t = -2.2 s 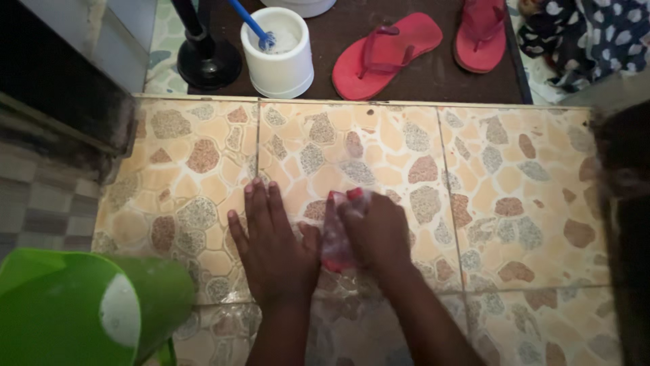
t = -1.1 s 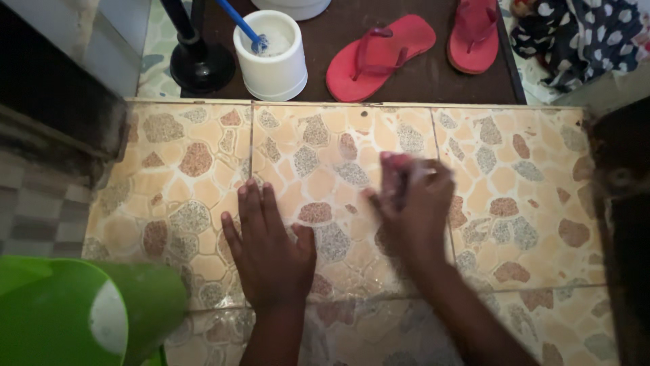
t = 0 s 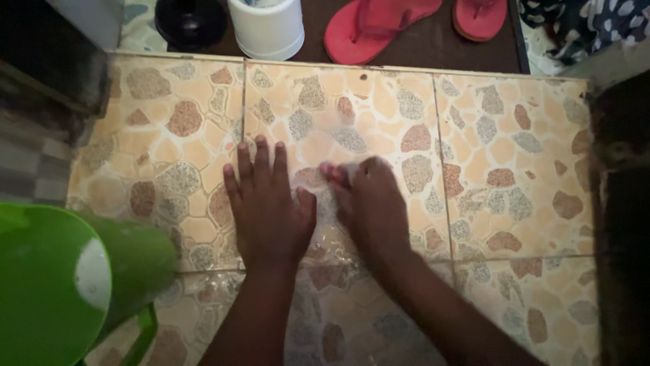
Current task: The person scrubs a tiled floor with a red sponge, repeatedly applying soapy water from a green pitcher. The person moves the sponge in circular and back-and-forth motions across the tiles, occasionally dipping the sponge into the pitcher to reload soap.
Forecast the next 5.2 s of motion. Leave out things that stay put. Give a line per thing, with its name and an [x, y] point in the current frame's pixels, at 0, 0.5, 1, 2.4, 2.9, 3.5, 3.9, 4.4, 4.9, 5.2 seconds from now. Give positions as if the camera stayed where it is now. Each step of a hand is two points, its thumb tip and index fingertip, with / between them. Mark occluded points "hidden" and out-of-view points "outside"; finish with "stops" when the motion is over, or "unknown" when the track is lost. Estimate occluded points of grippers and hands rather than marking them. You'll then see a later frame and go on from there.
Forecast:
red soapy sponge: [343, 177] [375, 166] [365, 160] [385, 132] [350, 129] [340, 119] [352, 83] [358, 110] [361, 93] [358, 102]
left hand: [302, 190]/[276, 145] [303, 190]/[279, 144] [304, 186]/[281, 141] [303, 185]/[282, 141] [311, 186]/[292, 137] [311, 175]/[287, 128] [311, 170]/[284, 122] [315, 167]/[287, 118] [315, 162]/[287, 113] [311, 157]/[285, 109]
right hand: [333, 176]/[340, 179] [360, 174]/[352, 180] [347, 169]/[348, 172] [387, 141]/[370, 150] [337, 134]/[348, 127] [325, 126]/[336, 127] [339, 96]/[340, 91] [336, 97]/[350, 102] [342, 90]/[359, 104] [336, 90]/[353, 86]

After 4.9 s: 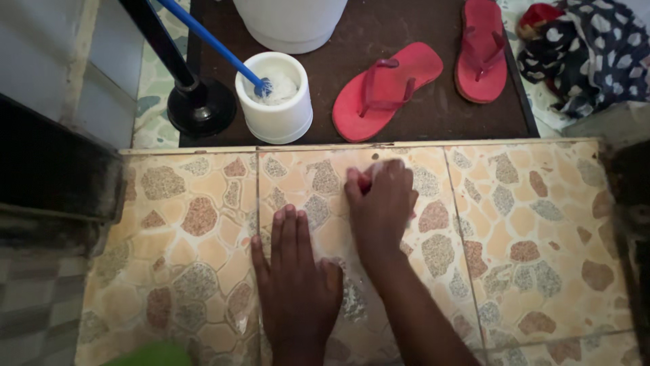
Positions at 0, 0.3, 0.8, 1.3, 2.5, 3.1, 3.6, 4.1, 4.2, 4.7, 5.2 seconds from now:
red soapy sponge: [368, 182] [365, 193] [366, 164] [352, 162] [343, 162] [359, 134] [348, 165] [350, 188] [349, 187] [347, 161] [343, 163]
right hand: [349, 181]/[367, 192] [343, 184]/[359, 176] [353, 171]/[348, 176] [338, 172]/[345, 171] [332, 164]/[343, 167] [340, 137]/[342, 136] [334, 174]/[346, 174] [334, 184]/[339, 180] [334, 186]/[338, 182] [333, 170]/[339, 164] [325, 169]/[337, 164]

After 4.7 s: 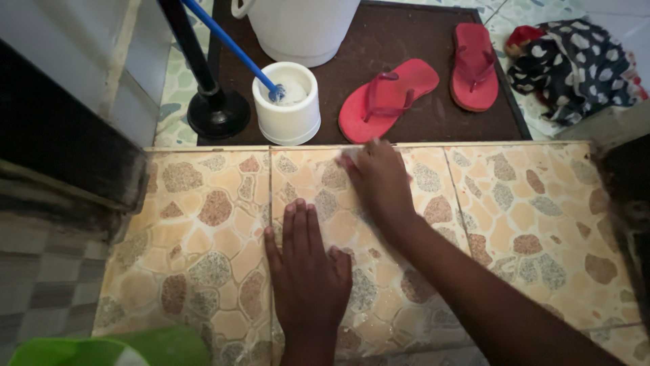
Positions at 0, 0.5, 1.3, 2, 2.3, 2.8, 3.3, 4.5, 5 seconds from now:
red soapy sponge: [355, 160] [352, 160] [349, 196] [340, 183] [345, 185] [335, 180] [329, 188] [320, 168] [333, 165]
right hand: [342, 167]/[348, 163] [336, 165]/[346, 162] [342, 193]/[343, 186] [323, 182]/[340, 188] [328, 187]/[341, 189] [326, 185]/[335, 181] [321, 191]/[329, 185] [319, 180]/[319, 179] [333, 174]/[335, 159]

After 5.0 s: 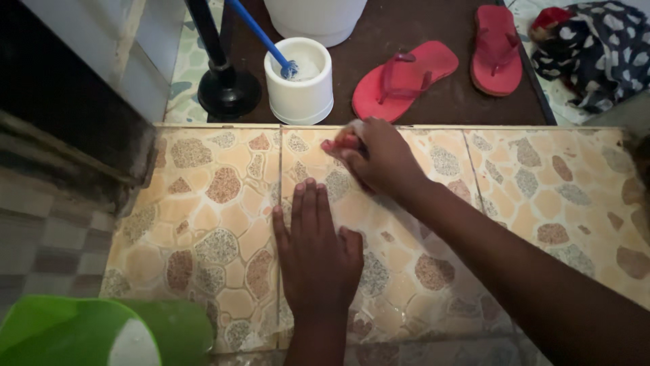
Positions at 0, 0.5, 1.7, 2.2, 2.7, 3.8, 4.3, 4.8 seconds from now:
red soapy sponge: [344, 147] [350, 177] [339, 174] [360, 198] [352, 190] [354, 194] [348, 189] [355, 193]
right hand: [344, 157]/[346, 141] [337, 167]/[355, 162] [332, 163]/[348, 160] [338, 170]/[358, 175] [349, 176]/[366, 164] [349, 171]/[360, 164] [346, 169]/[356, 159] [352, 171]/[363, 163]

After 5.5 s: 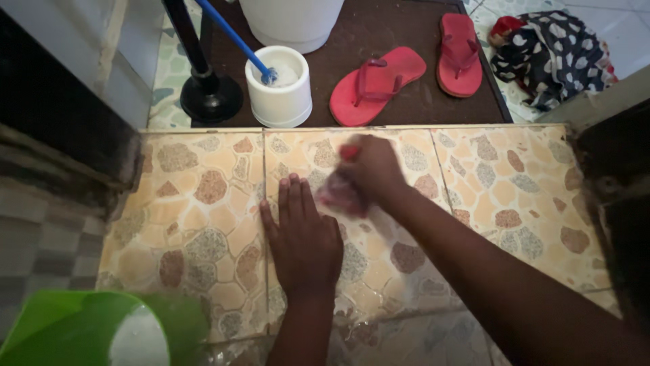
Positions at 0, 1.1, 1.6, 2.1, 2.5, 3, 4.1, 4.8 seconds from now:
red soapy sponge: [343, 186] [350, 209] [340, 194] [340, 203] [341, 194] [339, 208] [367, 252] [424, 154]
left hand: [324, 215]/[301, 182] [321, 216]/[301, 183] [323, 214]/[302, 186] [323, 213]/[301, 184] [320, 211]/[302, 185] [323, 210]/[304, 186] [322, 218]/[307, 181] [332, 225]/[317, 183]
right hand: [339, 167]/[349, 160] [343, 192]/[362, 190] [332, 184]/[349, 171] [331, 177]/[344, 170] [333, 180]/[348, 173] [333, 181]/[345, 175] [350, 225]/[346, 186] [401, 167]/[402, 144]

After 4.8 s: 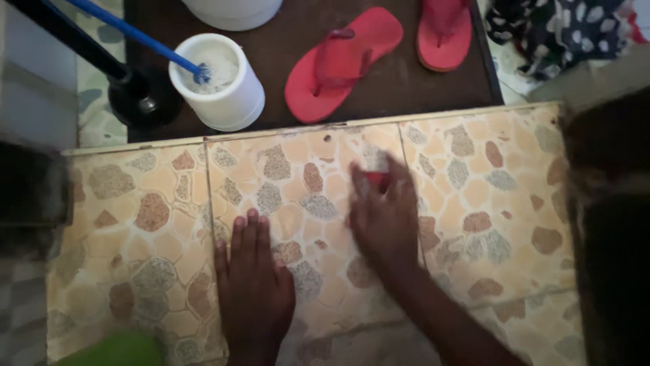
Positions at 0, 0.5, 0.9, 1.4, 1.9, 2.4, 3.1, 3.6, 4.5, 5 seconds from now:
red soapy sponge: [377, 184] [363, 193] [356, 208] [373, 169] [391, 210] [388, 210] [386, 251] [309, 232] [234, 261] [234, 242]
left hand: [278, 264]/[260, 220] [283, 262]/[264, 217] [284, 265]/[264, 220] [283, 270]/[263, 225] [286, 266]/[265, 217] [292, 263]/[267, 217] [256, 352]/[232, 307] outside/[220, 325] [244, 354]/[197, 318] [245, 354]/[199, 314]
right hand: [351, 200]/[354, 171] [353, 202]/[356, 192] [341, 216]/[346, 212] [349, 167]/[356, 132] [383, 223]/[385, 193] [375, 229]/[377, 196] [370, 263]/[376, 223] [296, 246]/[293, 228] [236, 264]/[228, 261] [237, 256]/[231, 253]

